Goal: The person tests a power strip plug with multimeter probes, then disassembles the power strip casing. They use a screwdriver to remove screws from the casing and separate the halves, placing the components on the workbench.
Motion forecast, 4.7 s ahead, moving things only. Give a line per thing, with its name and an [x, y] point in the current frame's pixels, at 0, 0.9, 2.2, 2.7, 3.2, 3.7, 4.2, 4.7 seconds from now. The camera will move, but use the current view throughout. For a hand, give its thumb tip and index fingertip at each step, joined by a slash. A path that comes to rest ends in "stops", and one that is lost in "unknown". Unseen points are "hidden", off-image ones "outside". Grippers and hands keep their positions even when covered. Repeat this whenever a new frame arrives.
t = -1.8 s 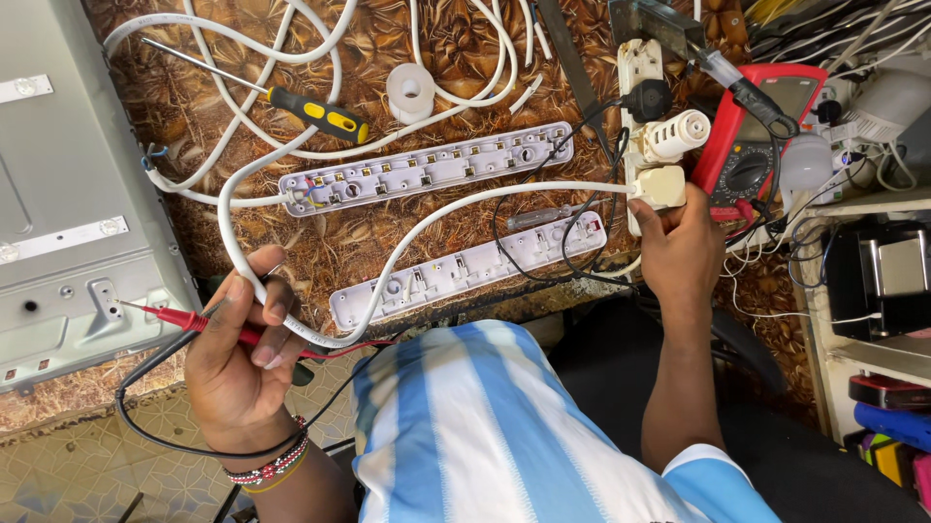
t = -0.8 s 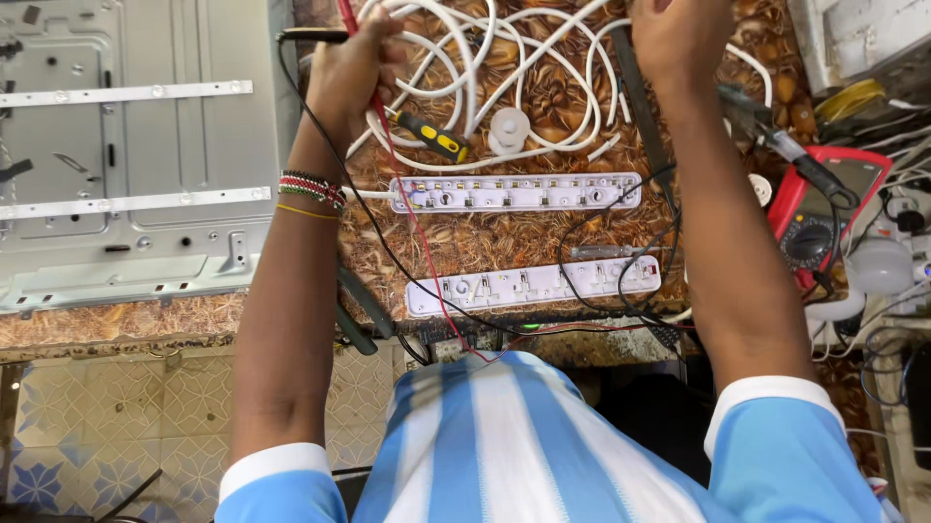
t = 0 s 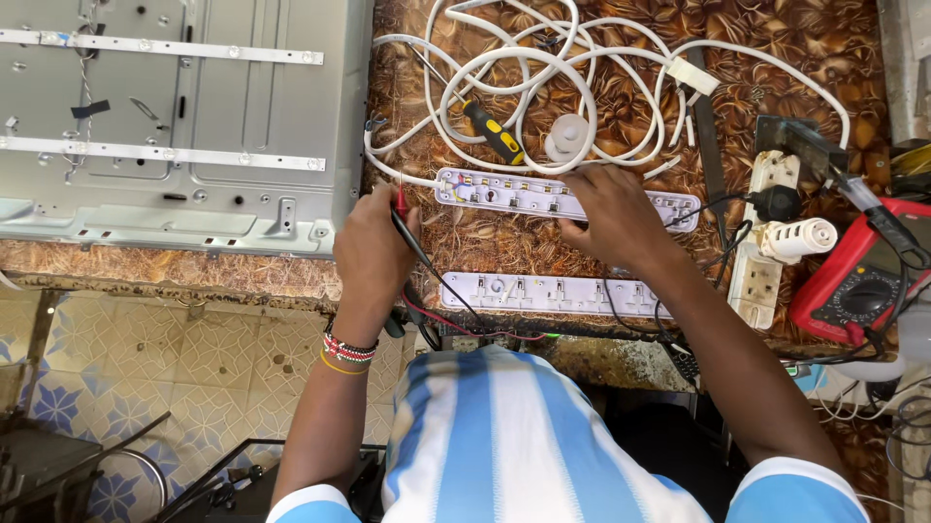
red and black multimeter probes: [400, 211] [418, 229] hidden hidden hidden hidden hidden hidden
white power strip base with wiring: [564, 199] [574, 175] [579, 190] [578, 190] [581, 184] stops
white power strip socket cover: [560, 295] [560, 295] [560, 295] [560, 295] [560, 295] [564, 299] [536, 322] [451, 358]
left hand: [414, 216]/[400, 213] [405, 199]/[410, 174] [424, 164]/[454, 175] [427, 169]/[452, 178] [432, 165]/[455, 175] [433, 165]/[466, 169] stops
right hand: [562, 225]/[562, 178] [566, 202]/[560, 150] [542, 311]/[526, 282] [502, 290]/[502, 287] [503, 284]/[503, 277] [533, 330]/[529, 287] [538, 336]/[507, 317] [481, 367]/[438, 359]

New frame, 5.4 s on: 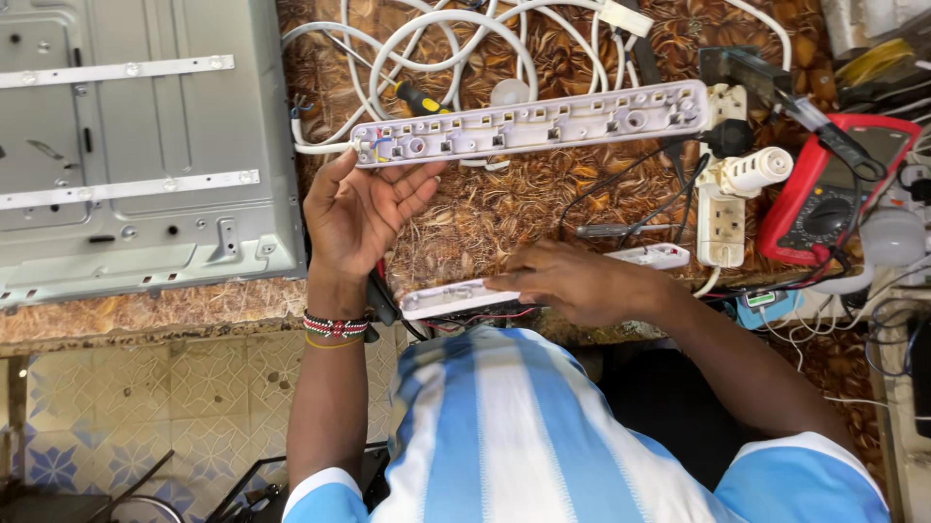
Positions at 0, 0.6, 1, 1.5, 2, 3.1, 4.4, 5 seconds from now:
white power strip base with wiring: [529, 125] [531, 140] [516, 166] [467, 186] [516, 194] [541, 195] [488, 278] [467, 274]
white power strip socket cover: [541, 282] [548, 273] [540, 241] [541, 208] [525, 185] [513, 188] [474, 290] hidden
left hand: [346, 151]/[402, 146] [352, 154]/[401, 150] [357, 167]/[410, 152] [364, 174]/[423, 162] [347, 181]/[422, 166] [388, 174]/[430, 170] [374, 196]/[395, 203] [360, 225]/[378, 214]
right hand: [528, 290]/[481, 279] [542, 284]/[498, 268] [548, 214]/[516, 192] [548, 188]/[517, 176] [515, 213]/[499, 143] [502, 220]/[486, 162] [586, 349]/[559, 315] [549, 327]/[547, 273]

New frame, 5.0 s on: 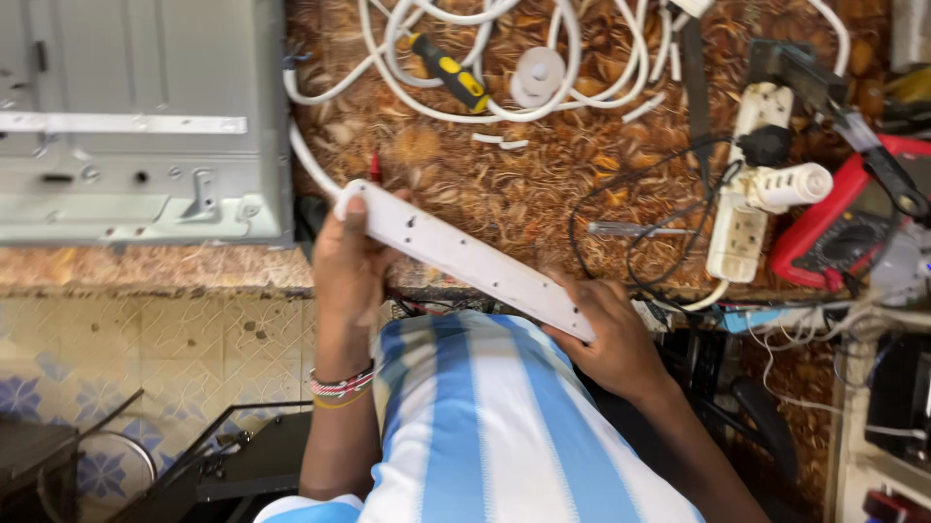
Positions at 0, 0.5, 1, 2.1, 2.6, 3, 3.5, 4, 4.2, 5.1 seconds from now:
white plug with cord: [692, 6] [692, 6] [692, 6] [692, 6] [692, 6] [692, 6] [703, 3] hidden hidden outside
white power strip base with wiring: [465, 259] [463, 243] [509, 226] [536, 223] stops
yellow and black screwdriver: [442, 67] [442, 67] [442, 67] [442, 67] [453, 74] [908, 373] outside outside outside [920, 370]
clear tester screwdriver: [630, 230] [630, 230] [663, 174] hidden [664, 185] stops
left hand: [358, 202]/[378, 190] [351, 208]/[351, 193] [421, 235]/[395, 251] [427, 261]/[416, 235] [418, 250]/[418, 235] [454, 229]/[457, 216] outside outside outside outside/[718, 40]
right hand: [548, 326]/[553, 271] [561, 293]/[565, 240] [620, 246]/[618, 181] [553, 110]/[550, 107] [482, 108]/[477, 60] outside/[916, 290] [923, 511]/[898, 505] outside/[881, 353] [917, 366]/[851, 338] [868, 333]/[815, 316]

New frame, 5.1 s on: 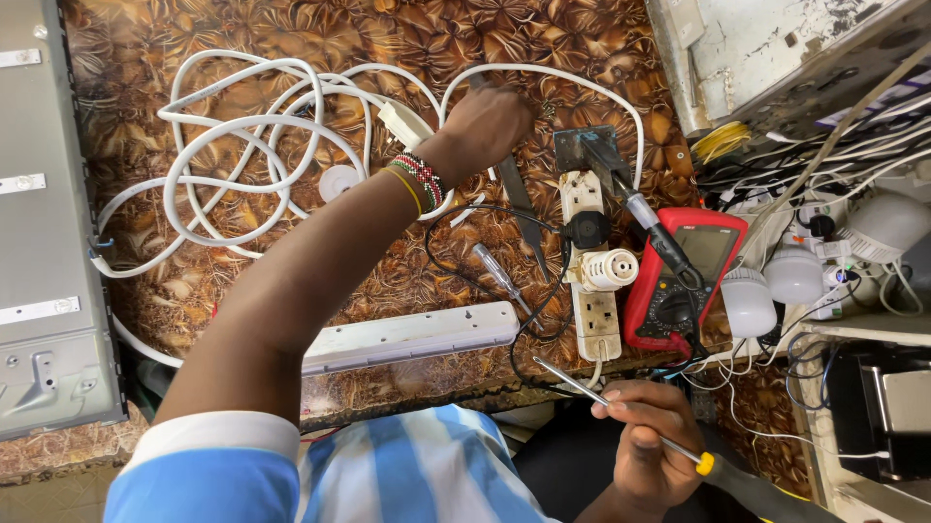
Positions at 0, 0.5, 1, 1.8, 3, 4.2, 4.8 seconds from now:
yellow and black screwdriver: [701, 463] [718, 476] [771, 472] [633, 10] outside outside outside
left hand: [527, 104]/[512, 145] [531, 88]/[515, 103] [458, 50]/[467, 70] [452, 86]/[483, 93] [518, 128]/[541, 120] [521, 91]/[534, 99] [527, 109]/[542, 110]
right hand: [645, 431]/[614, 410] [664, 443]/[637, 417] [712, 425]/[686, 405] [582, 69]/[580, 83] [576, 36]/[575, 54] [587, 49]/[582, 64] [593, 31]/[593, 50]

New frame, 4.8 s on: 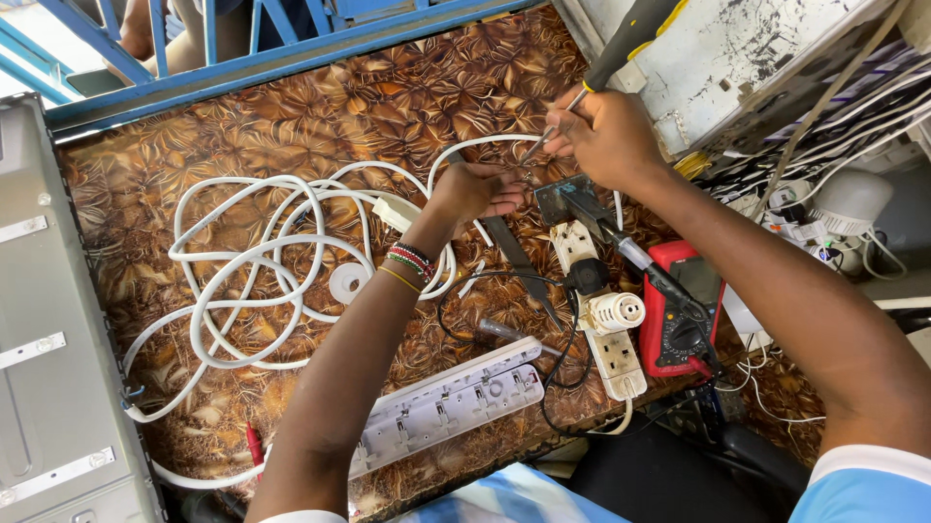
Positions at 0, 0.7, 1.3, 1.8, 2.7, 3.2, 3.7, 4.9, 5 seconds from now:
white power strip socket cover: [433, 421] [433, 421] [433, 421] [433, 421] [433, 421] [433, 421] [415, 417] [390, 383] [387, 384]
yellow and black screwdriver: [604, 65] [586, 89] [589, 78] [607, 79] [655, 466] [368, 393] [370, 384] [445, 352] [443, 351]
left hand: [499, 178]/[512, 176] [510, 185]/[519, 193] [501, 180]/[517, 195] [531, 192]/[534, 175] [341, 515]/[355, 516] outside outside [239, 473]/[249, 468] [242, 469]/[244, 449]
right hand: [546, 113]/[549, 126] [545, 141]/[544, 151] [549, 126]/[550, 137] [550, 134]/[549, 143] [588, 471]/[571, 465] [393, 433]/[399, 400] [394, 414]/[398, 389] [475, 363]/[464, 337] [471, 361]/[459, 337]

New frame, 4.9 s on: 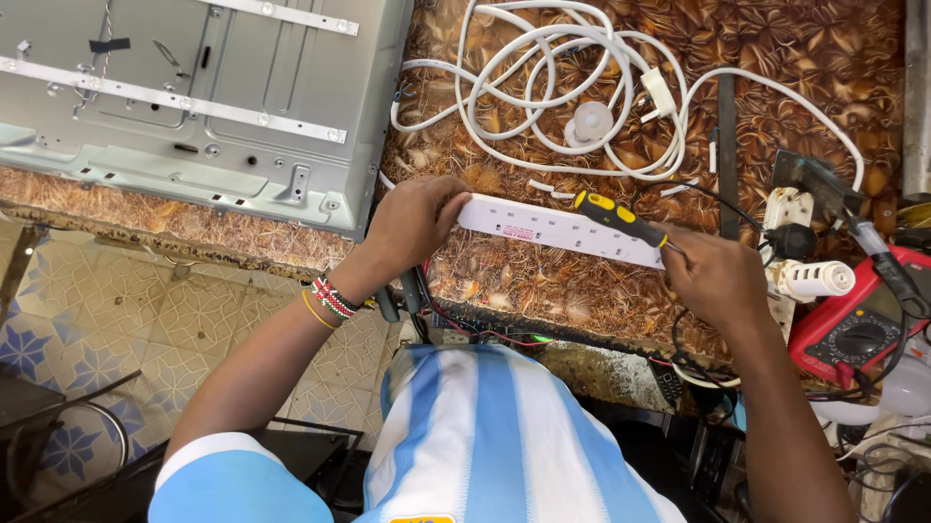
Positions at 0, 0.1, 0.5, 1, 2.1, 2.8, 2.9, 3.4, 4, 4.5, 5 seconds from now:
white power strip base with wiring: hidden hidden hidden hidden hidden [576, 247] [573, 250] [556, 274] [534, 274] [570, 270] [567, 266]
white power strip socket cover: [560, 231] [558, 230] [561, 232] [571, 233] [559, 238] [562, 266] [561, 268] [543, 295] [512, 295] hidden hidden
yellow and black screwdriver: [637, 227] [639, 224] [633, 232] [660, 254] [695, 243] [693, 250] [685, 254] [678, 287] [652, 309] [664, 296] [727, 299]
left hand: [467, 197]/[464, 203] [470, 196]/[468, 188] [479, 239]/[481, 186] [466, 235]/[479, 188] [454, 227]/[474, 186] [475, 240]/[478, 203] [469, 244]/[471, 208] [447, 265]/[444, 236] [450, 271]/[436, 238] [568, 237]/[580, 248] [543, 230]/[558, 208]
right hand: [665, 247]/[660, 226] [665, 242]/[658, 222] [644, 264]/[646, 223] [674, 281]/[682, 232] [687, 293]/[701, 245] [676, 306]/[702, 266] [677, 310]/[695, 275] [643, 323]/[662, 338] [635, 337]/[674, 309] [655, 324]/[688, 295] [684, 330]/[683, 303]

